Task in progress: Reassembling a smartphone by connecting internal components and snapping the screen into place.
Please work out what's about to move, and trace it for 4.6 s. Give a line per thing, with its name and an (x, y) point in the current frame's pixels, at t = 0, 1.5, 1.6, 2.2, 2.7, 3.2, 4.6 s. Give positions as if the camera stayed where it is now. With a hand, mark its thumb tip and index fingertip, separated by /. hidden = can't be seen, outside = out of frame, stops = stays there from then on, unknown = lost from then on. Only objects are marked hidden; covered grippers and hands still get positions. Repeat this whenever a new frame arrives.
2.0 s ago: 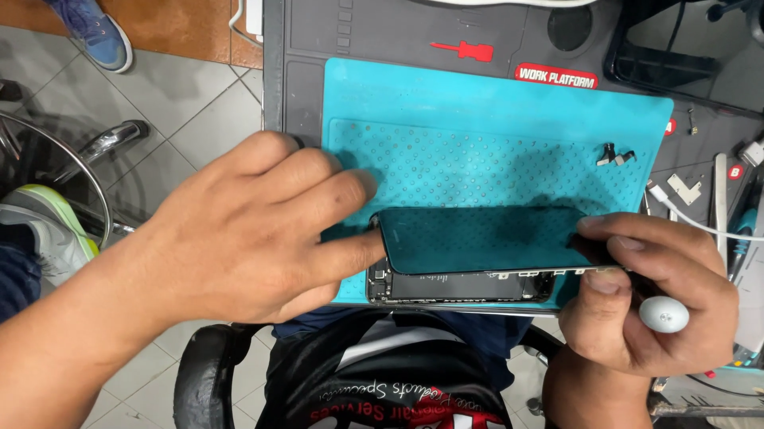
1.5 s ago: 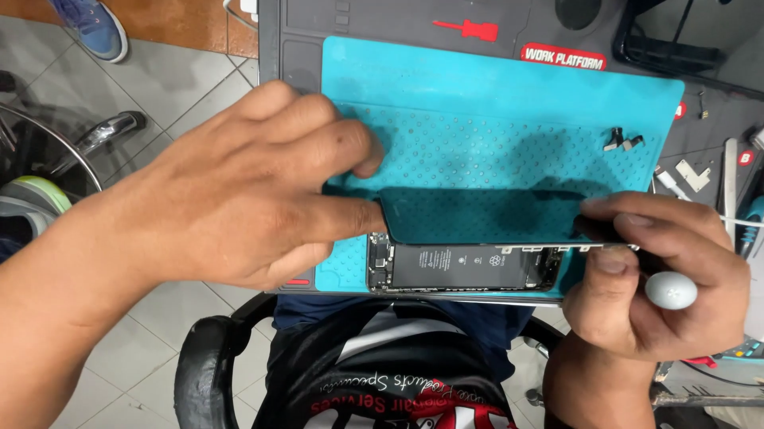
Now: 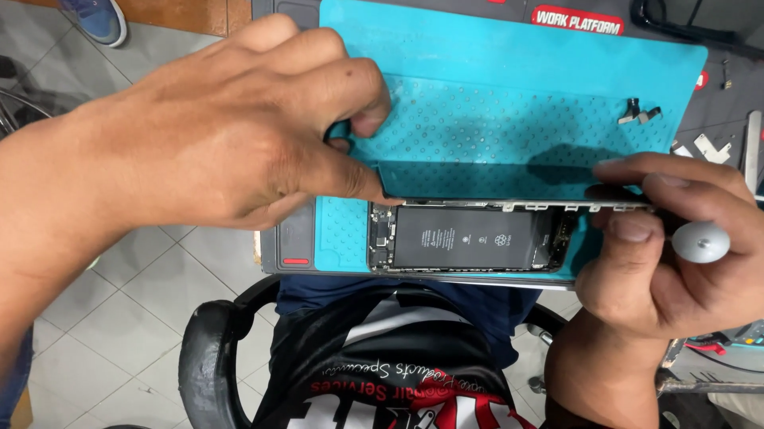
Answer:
smartphone screen assembly: (507, 185) (511, 186) (507, 194) (511, 191) (517, 190) (510, 197) (515, 208)
precision screwdriver with silver cap: (663, 220) (668, 223) (655, 230) (662, 230) (460, 303) (444, 264) (561, 412)
left hand: (358, 167)/(380, 203) (388, 199)/(388, 194) (375, 193)/(379, 201) (381, 205)/(368, 198) (381, 205)/(366, 200) (364, 208)/(365, 201) (392, 209)/(365, 206)
right hand: (639, 208)/(669, 188) (630, 211)/(662, 188) (602, 216)/(646, 192) (606, 201)/(657, 185) (436, 249)/(443, 219) (473, 230)/(435, 239) (521, 340)/(521, 320)

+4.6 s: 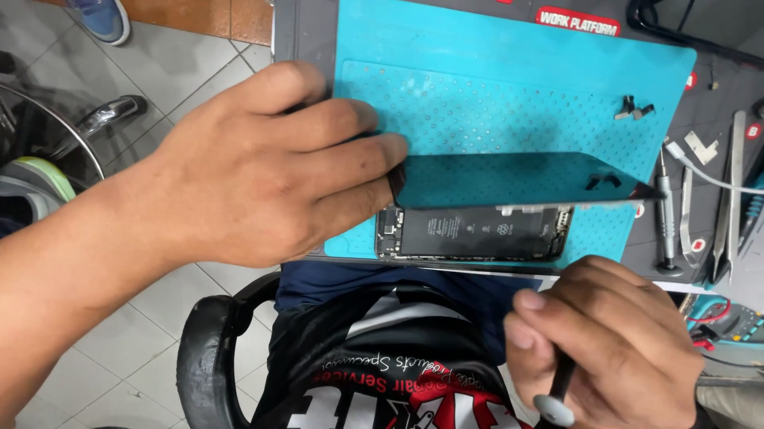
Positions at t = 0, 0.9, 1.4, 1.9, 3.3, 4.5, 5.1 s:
smartphone screen assembly: (519, 181) (515, 175) (536, 182) (537, 171) (551, 175) (529, 196) (530, 193)
precision screwdriver with silver cap: (562, 375) (657, 214) (678, 233) (676, 293) (502, 252) (721, 250) (738, 159)
small L-shaped metal bracket: (701, 148) (701, 148) (701, 148) (701, 148) (701, 148) (701, 148) (700, 212)
left hand: (402, 183)/(375, 182) (351, 180)/(354, 190) (443, 190)/(470, 163) (440, 181)/(456, 160) (441, 191)/(467, 154) (437, 214)/(453, 186) (438, 209)/(456, 182)
right hand: (524, 310)/(524, 291) (653, 192)/(631, 166) (667, 204)/(641, 178) (646, 235)/(645, 228) (515, 242)/(504, 185) (736, 250)/(734, 199) (703, 152)/(728, 137)

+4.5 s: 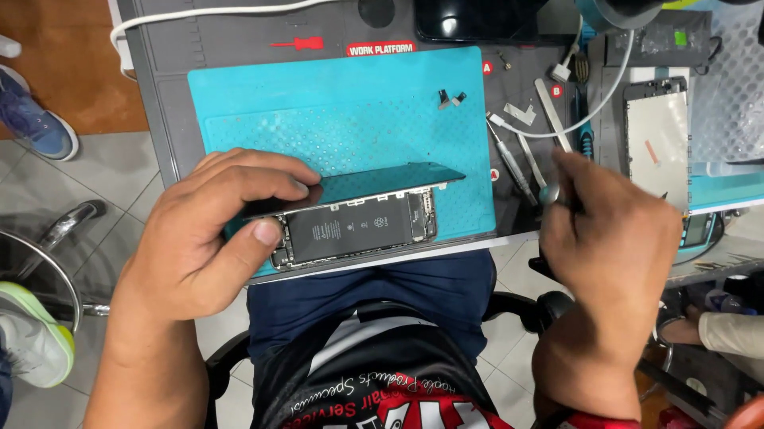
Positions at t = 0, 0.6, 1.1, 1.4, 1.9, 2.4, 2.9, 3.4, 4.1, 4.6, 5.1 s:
smartphone screen assembly: (352, 191) (348, 188) (349, 176) (343, 181) (343, 171) (347, 167) (352, 168) (355, 167) (355, 166) (356, 167) (360, 173)
precision screwdriver with silver cap: (559, 194) (553, 122) (590, 207) (499, 242) (431, 248) (378, 233) (373, 232) (385, 234) (381, 228) (380, 241) (381, 239)
small L-shaped metal bracket: (521, 113) (530, 166) (539, 215) (451, 239) (394, 216) (335, 192) (341, 186) stops
left hand: (271, 220)/(297, 198) (271, 216)/(296, 195) (259, 204)/(289, 187) (254, 196)/(298, 180) (302, 216)/(286, 163) (317, 214)/(317, 206) (336, 213)/(325, 190) stops
right hand: (567, 192)/(552, 153) (528, 124)/(540, 108) (560, 214)/(570, 206) (469, 250)/(486, 241) (414, 243)/(409, 221) (384, 199)/(359, 188) (391, 211)/(364, 186) (383, 212)/(371, 185) (367, 208)/(373, 181) (374, 218)/(363, 183) (377, 216)/(364, 183)

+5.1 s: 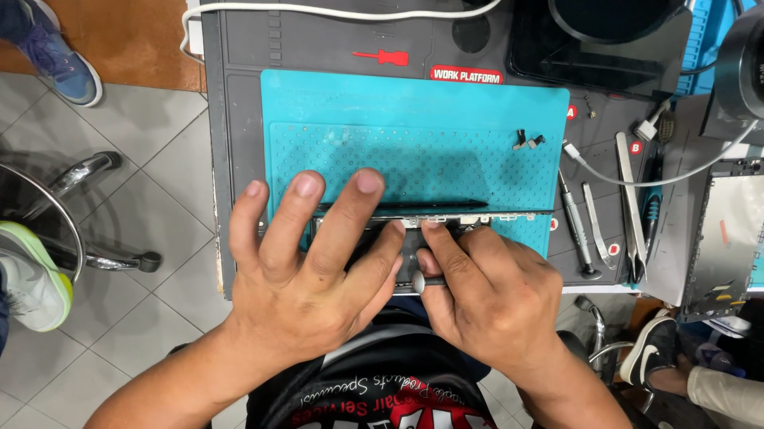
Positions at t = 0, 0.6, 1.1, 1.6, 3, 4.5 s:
smartphone screen assembly: (432, 214) (431, 215) (432, 221) (433, 220) (411, 220) (410, 219)
precision screwdriver with silver cap: (434, 281) (435, 283) (433, 278) (433, 275) (735, 259) outside
small L-shaped metal bracket: (412, 223) (411, 224) hidden hidden (432, 226) (431, 228)
left hand: (402, 249)/(394, 225) (395, 248)/(393, 226) (413, 277)/(391, 227) (421, 290)/(398, 223) (445, 308)/(403, 231) (445, 311)/(409, 228)
right hand: (432, 254)/(428, 220) (431, 254)/(426, 222) (435, 252)/(425, 224) (433, 255)/(423, 220) (736, 253)/(763, 261) outside

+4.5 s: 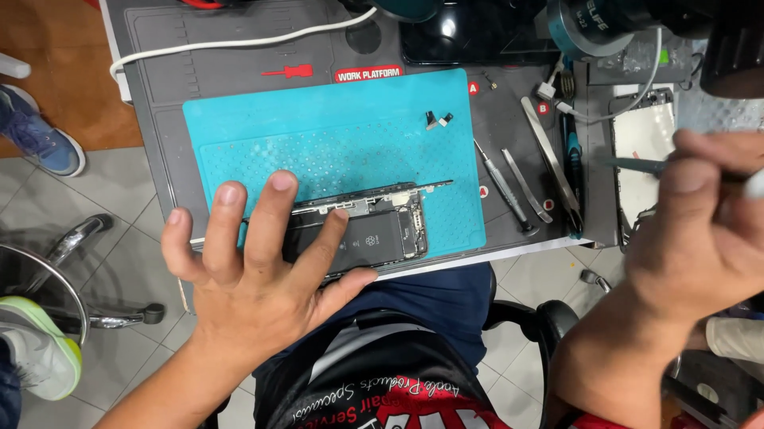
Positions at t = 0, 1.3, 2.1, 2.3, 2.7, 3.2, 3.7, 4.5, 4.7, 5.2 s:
precision screwdriver with silver cap: (686, 172) (476, 190) (454, 184) stops
gray precision screwdriver with dark cap: (503, 187) (503, 187) (499, 178) (526, 178) (616, 189) (580, 161) (540, 234) (425, 245) stops
small L-shaped metal bracket: (355, 210) (355, 211) (355, 209) (355, 212) (354, 212) (353, 212) (348, 210) (332, 217) stops
left hand: (380, 282)/(337, 214) (381, 280)/(337, 213) (379, 279)/(337, 212) (380, 281)/(337, 214) (381, 281)/(336, 214) (378, 278)/(336, 213) (334, 252)/(328, 217) (318, 239)/(311, 218) (313, 235)/(308, 221) (315, 232)/(310, 222)
right hand: (693, 162)/(689, 141) (494, 211)/(514, 234) (508, 195)/(515, 195) (531, 199)/(546, 203) (595, 187)/(620, 173) (576, 159)/(603, 157) (536, 242)/(567, 231) (422, 254)/(447, 235) stops

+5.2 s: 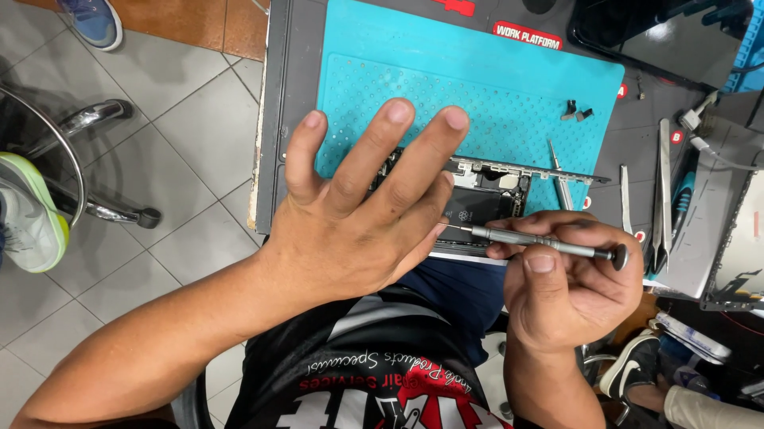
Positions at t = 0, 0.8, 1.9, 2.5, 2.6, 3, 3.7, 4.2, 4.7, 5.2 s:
gray precision screwdriver with dark cap: (537, 242) (541, 243) (550, 209) (532, 202) (530, 201) (518, 197) (518, 195) (516, 202) (520, 198) (523, 195)
right hand: (541, 250)/(568, 240) (545, 253)/(573, 240) (543, 215)/(639, 240) (537, 222)/(606, 223) (554, 225)/(601, 217) (552, 215)/(592, 206) (549, 211)/(585, 195) (571, 225)/(554, 214) (547, 218)/(590, 212) (560, 210)/(586, 204)

